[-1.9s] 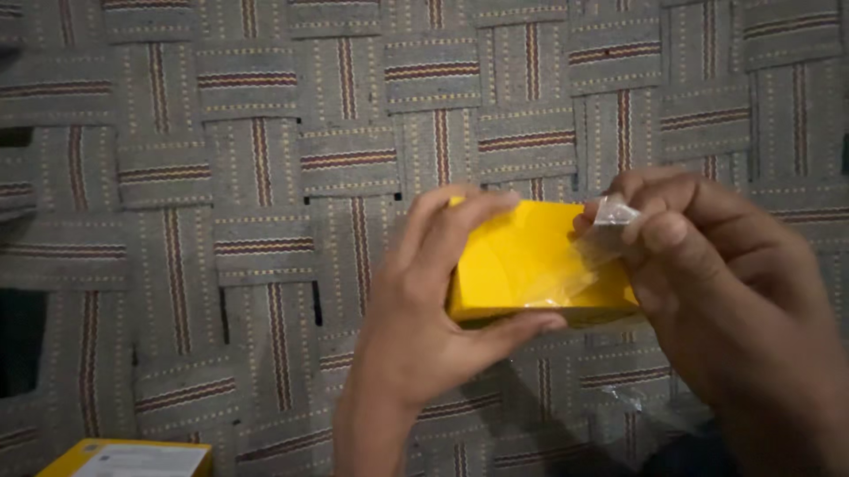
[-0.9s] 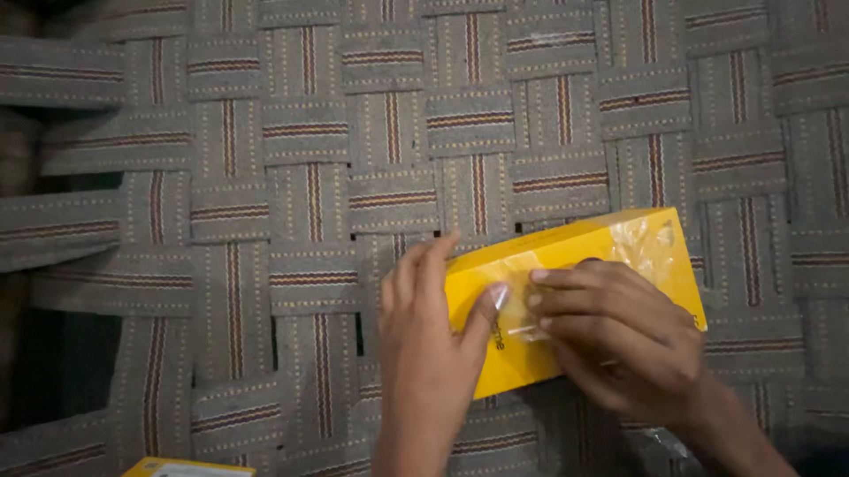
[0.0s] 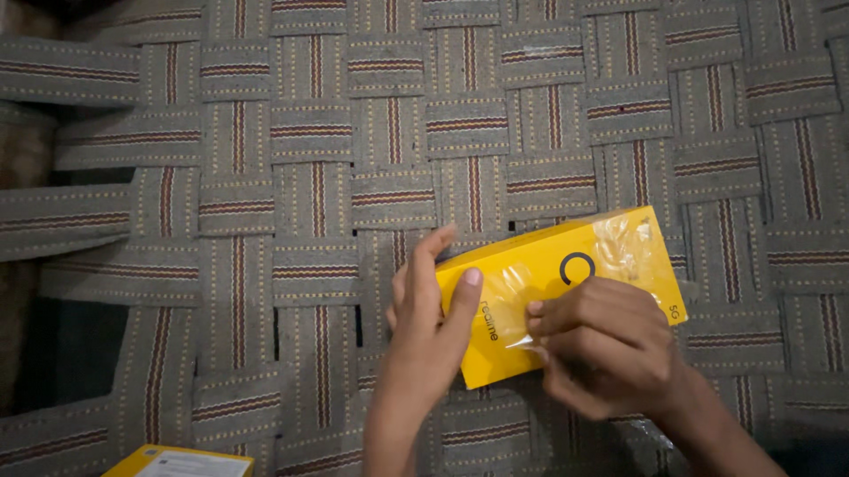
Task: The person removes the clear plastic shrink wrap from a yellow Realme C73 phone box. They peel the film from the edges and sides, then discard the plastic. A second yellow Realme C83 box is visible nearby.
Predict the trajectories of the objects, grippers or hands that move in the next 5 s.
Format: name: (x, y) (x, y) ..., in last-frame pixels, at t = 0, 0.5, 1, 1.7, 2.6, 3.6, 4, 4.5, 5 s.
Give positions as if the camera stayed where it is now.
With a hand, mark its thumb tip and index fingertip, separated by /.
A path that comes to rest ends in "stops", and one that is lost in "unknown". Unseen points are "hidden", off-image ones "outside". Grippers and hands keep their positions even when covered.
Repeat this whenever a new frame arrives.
yellow Realme C73 phone box: (560, 294) (555, 292) (551, 301) (548, 303) (541, 297) (538, 366) (537, 369) (543, 358) (542, 351)
long clear plastic strip: (517, 315) (504, 317) (505, 338) (512, 391) (518, 426) (522, 470) outside outside outside
left hand: (471, 277)/(448, 236) (461, 271)/(438, 230) (442, 268)/(445, 241) (443, 272)/(444, 245) (442, 271)/(439, 236) (459, 461)/(463, 386) (484, 455)/(499, 408) (475, 415)/(480, 372) (474, 416)/(473, 367)
right hand: (542, 337)/(550, 338) (519, 352)/(521, 351) (512, 390)/(516, 390) (531, 451)/(533, 450) outside outside outside outside outside

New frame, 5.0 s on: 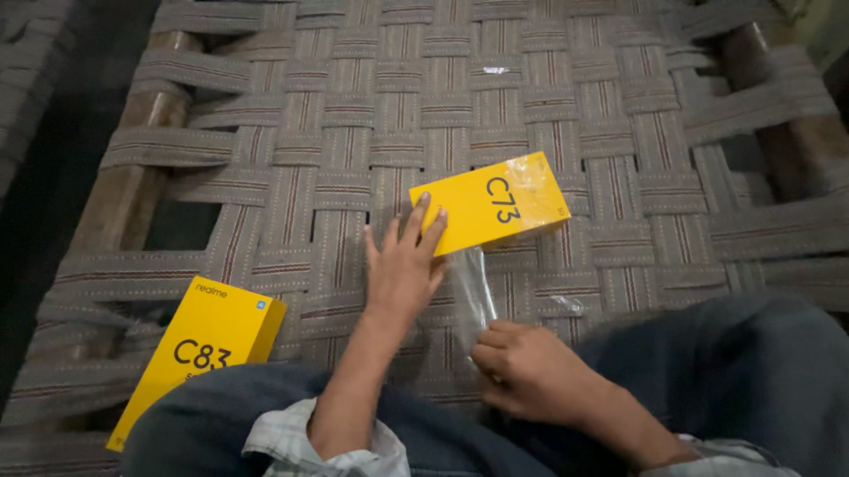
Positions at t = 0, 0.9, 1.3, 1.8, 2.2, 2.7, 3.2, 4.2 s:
yellow Realme C73 phone box: (490, 204) (494, 209) (498, 203) (472, 192) (465, 184) (469, 183) (470, 192) (472, 192)
long clear plastic strip: (474, 297) (491, 286) (509, 284) (465, 265) (463, 257) (465, 257) (445, 273) (461, 282)
left hand: (443, 267)/(441, 215) (449, 270)/(435, 195) (460, 275)/(423, 195) (430, 243)/(404, 198) (422, 225)/(393, 195) (408, 212)/(391, 191) (403, 206)/(390, 193) (402, 200)/(395, 190)
right hand: (487, 384)/(497, 370) (522, 338)/(537, 331) (551, 322)/(565, 324) (498, 308)/(503, 303) (495, 290)/(498, 286) (492, 297)/(488, 283) (474, 320)/(472, 310) (501, 357)/(501, 360)

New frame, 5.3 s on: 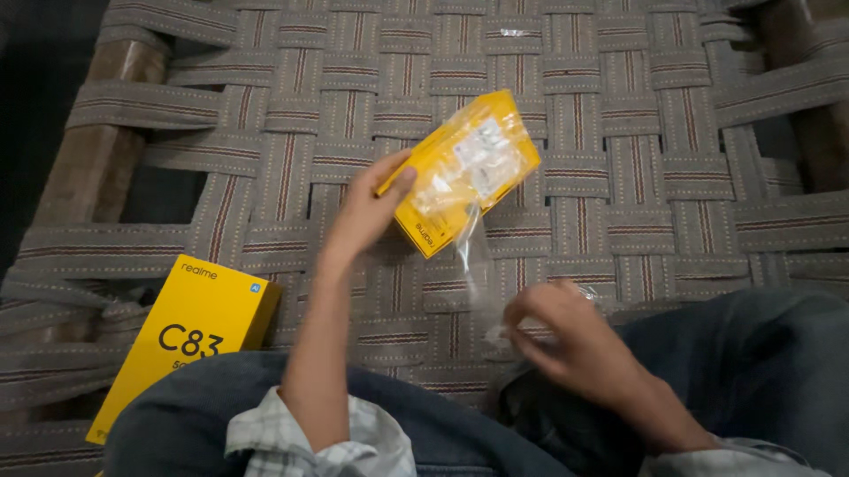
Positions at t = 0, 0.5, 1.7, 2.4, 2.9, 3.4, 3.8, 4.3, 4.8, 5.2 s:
yellow Realme C73 phone box: (459, 172) (479, 188) (466, 194) (464, 193) (462, 194) (463, 193) (462, 196) (451, 197) (453, 195) (457, 202)
long clear plastic strip: (478, 272) (561, 228) (385, 190) (387, 189) (385, 190) (384, 221) (380, 225) (361, 234) (386, 268) (458, 273)
left hand: (416, 172)/(412, 151) (462, 260)/(455, 183) (352, 157)/(369, 176) (354, 155)/(372, 180) (354, 163)/(374, 184) (351, 213)/(353, 208) (351, 217)/(355, 212) (330, 234)/(335, 226) (358, 272)/(382, 261) (490, 307)/(484, 303)
right hand: (515, 342)/(514, 328) (667, 241)/(679, 246) (495, 283)/(491, 239) (449, 277)/(437, 226) (446, 273)/(437, 225) (438, 269)/(444, 216) (451, 245)/(446, 218) (443, 244)/(445, 227) (464, 212)/(470, 209) (472, 200)/(478, 201)

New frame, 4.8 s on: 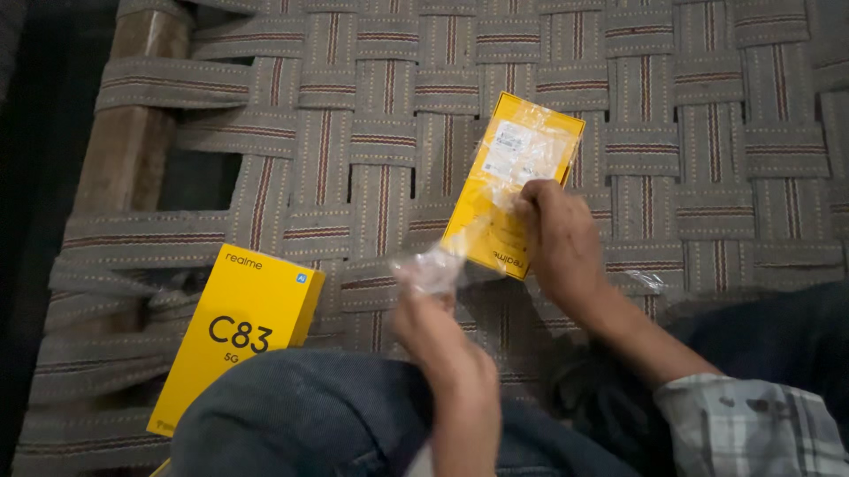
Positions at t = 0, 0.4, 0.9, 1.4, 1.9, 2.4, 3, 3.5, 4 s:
yellow Realme C73 phone box: (512, 186) (515, 192) (509, 192) (513, 203) stops
long clear plastic strip: (435, 265) (517, 272) (510, 257) (503, 244) (535, 246) hidden hidden hidden hidden
left hand: (406, 270)/(430, 256) (555, 310)/(547, 304) (618, 401)/(600, 386) (415, 229)/(457, 227) (485, 237)/(441, 185) (595, 291)/(556, 228) (459, 243)/(446, 200) (562, 281)/(546, 230) (570, 297)/(573, 234)
right hand: (520, 203)/(527, 199) (528, 190)/(534, 190) (512, 201)/(517, 192) (607, 220)/(541, 224) (591, 257)/(586, 237) (603, 277)/(549, 251) (547, 352)/(497, 299) (601, 315)/(574, 244) (588, 261)/(580, 204)

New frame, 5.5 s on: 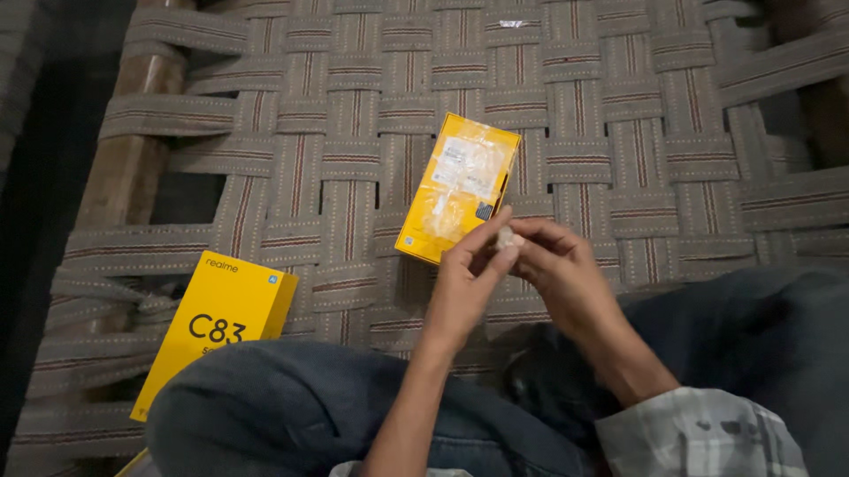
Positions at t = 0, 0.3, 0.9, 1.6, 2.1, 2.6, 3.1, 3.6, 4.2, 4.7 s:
long clear plastic strip: (505, 238) (493, 241) (520, 232) (634, 193) hidden hidden hidden hidden hidden hidden
short clear plastic strip: (446, 213) (446, 213) (446, 213) (446, 213) (446, 213) (446, 213) (446, 213) (452, 226) (460, 228) (467, 208)
left hand: (511, 250)/(509, 214) (485, 236)/(486, 213) (527, 276)/(519, 215) (453, 230)/(448, 226) (408, 205)/(412, 200) (439, 224)/(426, 231) (441, 215)/(431, 217) (434, 213)/(428, 213) (440, 224)/(432, 223) (448, 233)/(441, 201)
right hand: (522, 240)/(510, 228) (511, 246)/(492, 227) (533, 231)/(523, 231) (657, 203)/(655, 187) (822, 154)/(823, 146) (816, 130)/(814, 127) (568, 187)/(564, 181) (457, 267)/(469, 200) (463, 255)/(470, 193) (497, 213)/(496, 206)

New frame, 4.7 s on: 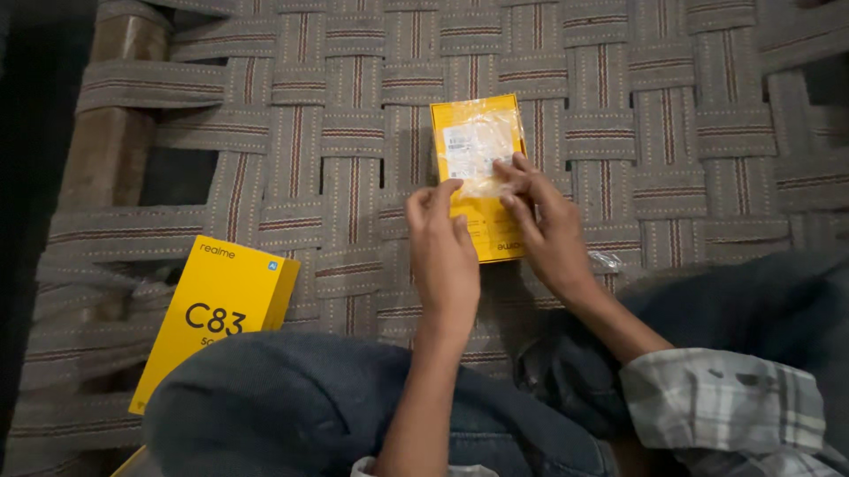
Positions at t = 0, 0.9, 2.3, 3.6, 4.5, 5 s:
yellow Realme C73 phone box: (483, 179) (481, 184) (470, 192) stops
short clear plastic strip: (478, 192) (478, 199) (487, 281) (488, 277) (512, 250) (514, 234)
left hand: (459, 218)/(451, 185) (465, 208)/(455, 210) (472, 293)/(468, 302) (452, 237)/(441, 241) (461, 233)/(447, 237) (464, 233)/(449, 237)
right hand: (509, 198)/(507, 191) (474, 248)/(508, 149) (485, 269)/(495, 160) (498, 279)/(500, 282) (532, 246)/(522, 262) (550, 233)/(549, 253)

